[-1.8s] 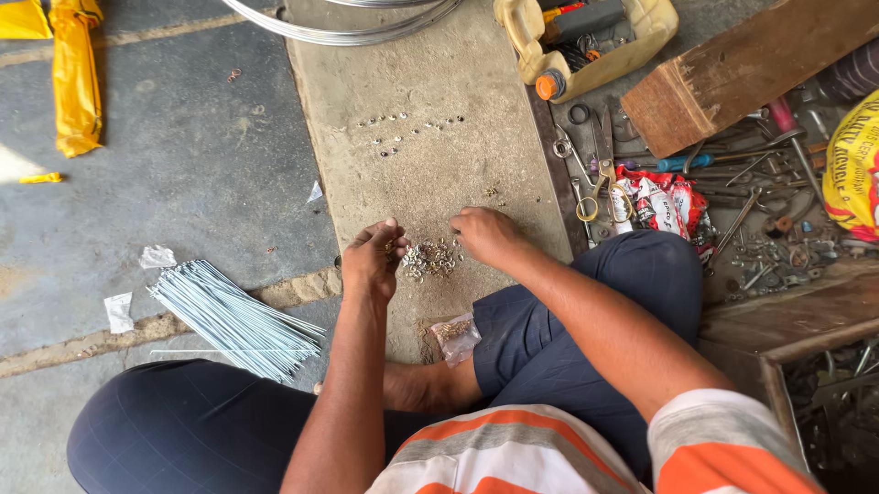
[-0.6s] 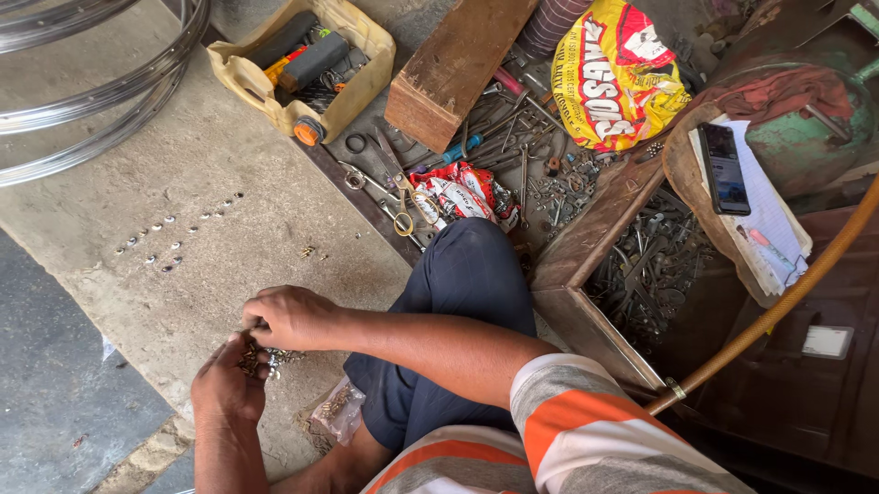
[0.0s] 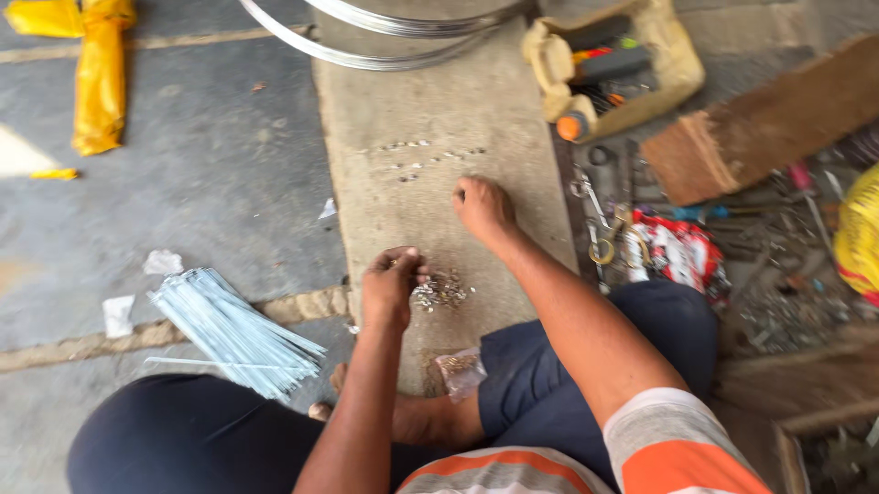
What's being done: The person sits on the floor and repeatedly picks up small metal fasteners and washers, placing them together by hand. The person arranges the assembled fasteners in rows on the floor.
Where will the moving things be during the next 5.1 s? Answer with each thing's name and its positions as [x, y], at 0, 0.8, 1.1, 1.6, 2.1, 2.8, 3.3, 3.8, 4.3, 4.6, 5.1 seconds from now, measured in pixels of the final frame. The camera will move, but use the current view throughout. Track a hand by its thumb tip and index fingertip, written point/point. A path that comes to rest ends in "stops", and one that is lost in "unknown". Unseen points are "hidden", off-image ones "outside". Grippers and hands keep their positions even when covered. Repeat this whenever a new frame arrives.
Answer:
handful of small brass washers: [411, 273] [402, 262] [421, 277] [420, 276] [419, 275] [392, 261] [404, 269] hidden hidden hidden [405, 271]
small silver fastener: [457, 193] [445, 164] stops
small silver fastener: hidden [442, 263] [432, 241] [420, 252] [433, 213] [429, 138] stops
small silver fastener: hidden hidden hidden hidden hidden hidden [435, 262] [406, 257] [396, 257] [393, 258] [439, 138]
left hand: [412, 252]/[412, 252] [409, 251]/[407, 247] [421, 253]/[421, 257] [416, 252]/[420, 258] [411, 257]/[421, 252] [379, 244]/[389, 236] [397, 244]/[401, 245] [406, 251]/[411, 258] [398, 249]/[406, 258] [388, 249]/[407, 260] [398, 251]/[400, 249]
right hand: [456, 197]/[461, 196] [455, 275]/[452, 273] [442, 250]/[440, 240] [427, 257]/[425, 251] [438, 213]/[440, 209] [434, 237]/[433, 232] [445, 258]/[446, 256] [421, 256]/[422, 252] [412, 258]/[409, 253] [409, 259]/[411, 254] [452, 140]/[454, 135]

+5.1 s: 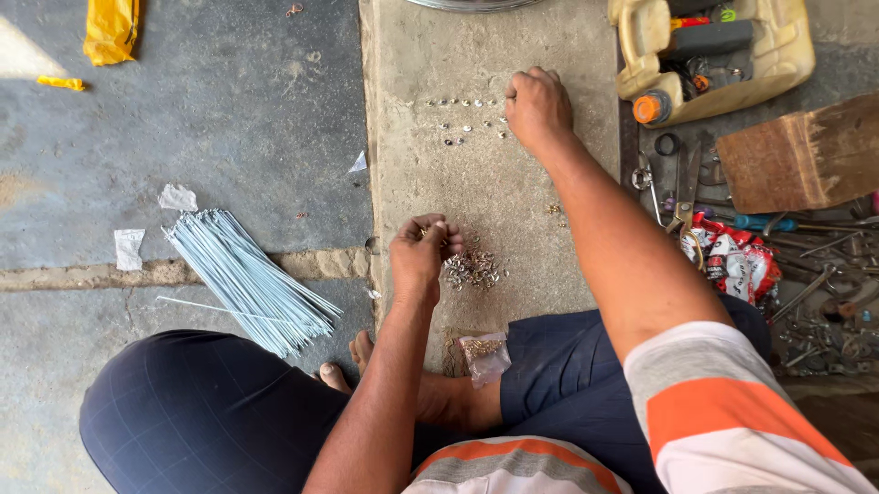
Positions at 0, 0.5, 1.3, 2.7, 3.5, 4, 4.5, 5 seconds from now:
handful of small brass washers: [445, 243] [442, 241] hidden [426, 231] hidden hidden [456, 250] [445, 238]
small silver fastener: hidden [476, 237] [448, 229] [523, 102] stops
small silver fastener: hidden hidden hidden hidden [481, 248] [461, 233] [483, 191] [538, 104]
left hand: [441, 220]/[443, 218] [431, 218]/[440, 216] [440, 219]/[446, 227] [444, 222]/[441, 215] [452, 226]/[451, 232] [456, 228]/[457, 238] [450, 235]/[460, 229] [438, 219]/[446, 218]
right hand: [512, 104]/[515, 99] [480, 237]/[478, 229] [455, 229]/[455, 224] [480, 247]/[481, 239] [486, 252]/[488, 247] [468, 234]/[463, 228] [487, 193]/[488, 189] [537, 109]/[543, 97]

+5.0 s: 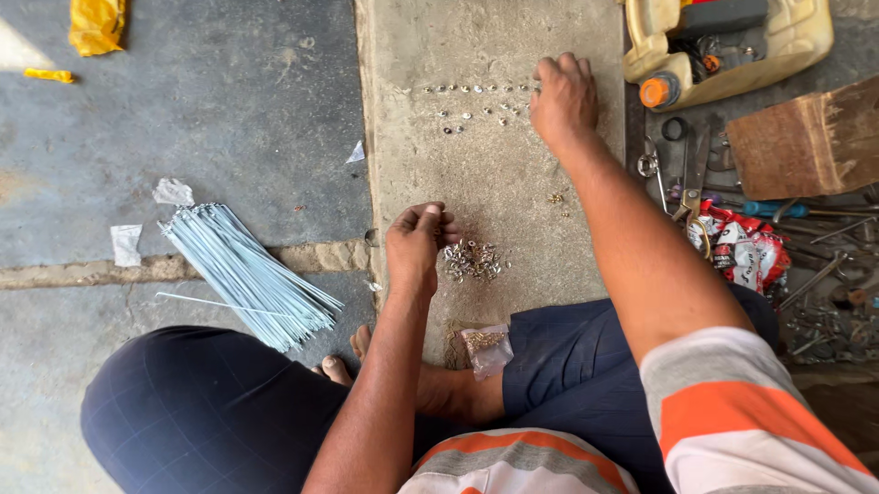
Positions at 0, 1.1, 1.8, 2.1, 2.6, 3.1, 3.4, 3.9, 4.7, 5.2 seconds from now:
handful of small brass washers: [442, 228] [439, 225] [451, 231] [454, 232] [425, 221] [449, 236] hidden hidden [462, 242] [443, 234]
small silver fastener: hidden [464, 226] [523, 150] [547, 84] [540, 93] stops
small silver fastener: hidden hidden hidden hidden hidden [495, 228] [493, 220] [466, 226] [512, 168] [547, 117]
left hand: [435, 208]/[443, 207] [459, 223]/[457, 216] [441, 221]/[454, 208] [445, 216]/[453, 210] [446, 208]/[447, 207] [446, 214]/[447, 218] [458, 218]/[458, 225] [463, 220]/[465, 228] [455, 228]/[465, 220] [442, 218]/[446, 210]
right hand: [534, 95]/[540, 83] [469, 223]/[468, 215] [519, 152]/[523, 145] [547, 88]/[550, 81] [494, 233]/[488, 222] [496, 229]/[499, 225] [497, 219]/[500, 216] [478, 223]/[472, 215] [515, 164]/[516, 161] [547, 126]/[551, 107]

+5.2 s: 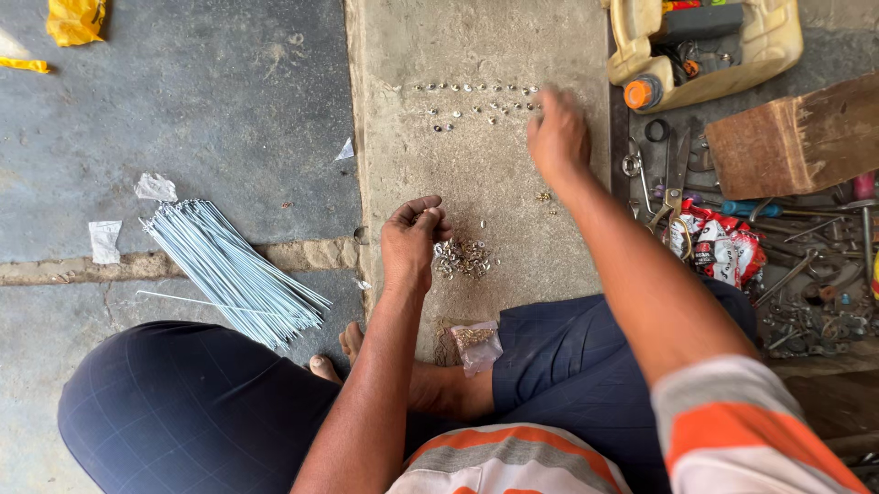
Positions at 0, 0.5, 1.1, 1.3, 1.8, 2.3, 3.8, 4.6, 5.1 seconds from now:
handful of small brass washers: [435, 224] [440, 230] [446, 237] [441, 233] [438, 228] [414, 214] [450, 239] [435, 220] [441, 221]
small silver fastener: hidden [479, 223] [449, 210] [456, 210] [545, 88] [541, 82] stops
small silver fastener: hidden hidden hidden hidden hidden [474, 231] [458, 214] [549, 95] [545, 96]
left hand: [434, 208]/[438, 200] [441, 206]/[444, 211] [441, 205]/[450, 213] [431, 204]/[449, 213] [436, 202]/[439, 204] [429, 207]/[427, 202] [454, 213]/[458, 219] [430, 204]/[438, 197] [432, 202]/[435, 199]
right hand: [536, 119]/[540, 100] [483, 227]/[486, 217] [457, 217]/[457, 208] [460, 212]/[460, 207] [547, 94]/[551, 88] [482, 243]/[479, 231] [464, 218]/[466, 211] [546, 101]/[552, 88] [476, 234]/[478, 225]

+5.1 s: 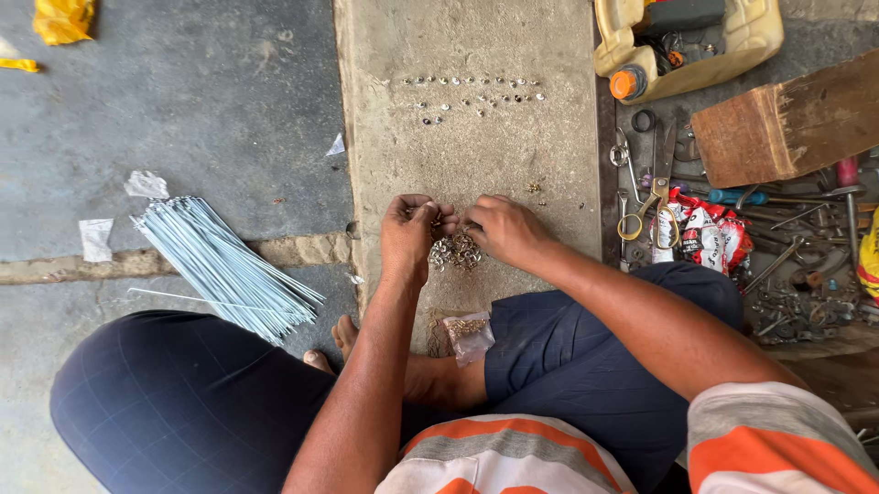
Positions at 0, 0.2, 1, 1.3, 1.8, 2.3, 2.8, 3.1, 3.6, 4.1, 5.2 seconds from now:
handful of small brass washers: [437, 222] [434, 225] [434, 231] [437, 230] [444, 227] [452, 223] [461, 219] [445, 214] [427, 206] [426, 207] [474, 196]
small silver fastener: hidden [465, 228] [643, 140] [644, 138] [644, 143] [643, 147] [643, 150] [650, 140] [645, 139] [650, 133] [543, 178]
left hand: [427, 203]/[430, 200] [434, 201]/[437, 203] [438, 202]/[440, 207] [435, 201]/[439, 206] [434, 197]/[437, 202] [440, 203]/[444, 208] [465, 186]/[470, 192] [457, 178]/[462, 183] [438, 173]/[440, 179] [436, 172]/[439, 178] [483, 162]/[488, 170]
right hand: [472, 235]/[474, 226] [471, 231]/[475, 226] [644, 133]/[645, 127] [650, 132]/[644, 116] outside outside [637, 161]/[639, 148] [643, 151]/[639, 144] [634, 150]/[636, 142] [638, 139]/[644, 136] [510, 178]/[509, 170]

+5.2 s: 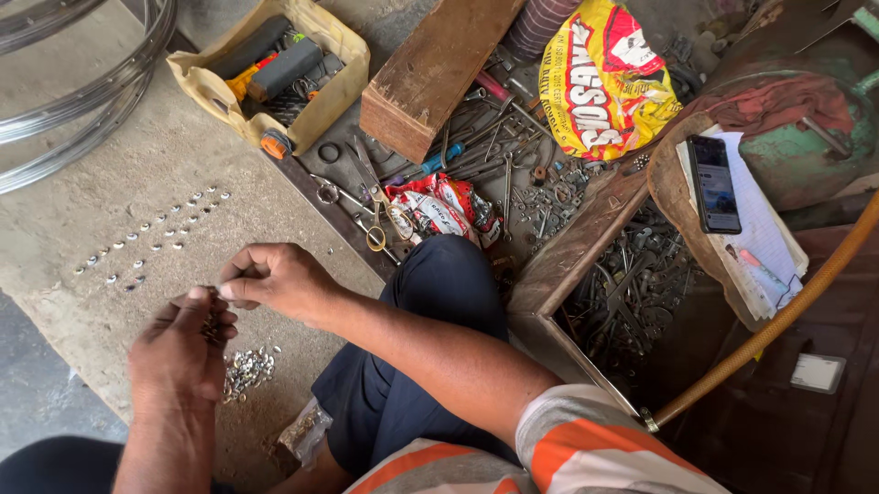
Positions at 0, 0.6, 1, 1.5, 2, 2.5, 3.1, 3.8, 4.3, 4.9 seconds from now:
handful of small brass washers: [211, 327] [216, 361] [209, 355] [133, 407] [111, 388] [183, 377] [184, 368] [186, 358] [167, 365] [170, 352]
small silver fastener: [218, 292] [214, 326] [286, 243] [264, 212] [228, 215] stops
small silver fastener: hidden hidden hidden hidden hidden [231, 375] [171, 352] [250, 228] [227, 227] [227, 227]
left hand: [195, 294]/[210, 296] [199, 331]/[218, 330] [201, 333]/[203, 320] [122, 374]/[118, 370] [91, 359]/[102, 356] [166, 342]/[178, 341] [207, 325]/[219, 328] [174, 343]/[187, 325] [144, 330]/[157, 328] [156, 333]/[156, 327]
right hand: [227, 293]/[227, 283] [219, 331]/[223, 321] [296, 235]/[293, 231] [276, 209]/[278, 205] [264, 295]/[258, 289] [282, 355]/[280, 353] [214, 328]/[210, 324] [275, 216]/[277, 211] [264, 374]/[246, 345] [242, 308]/[233, 299]

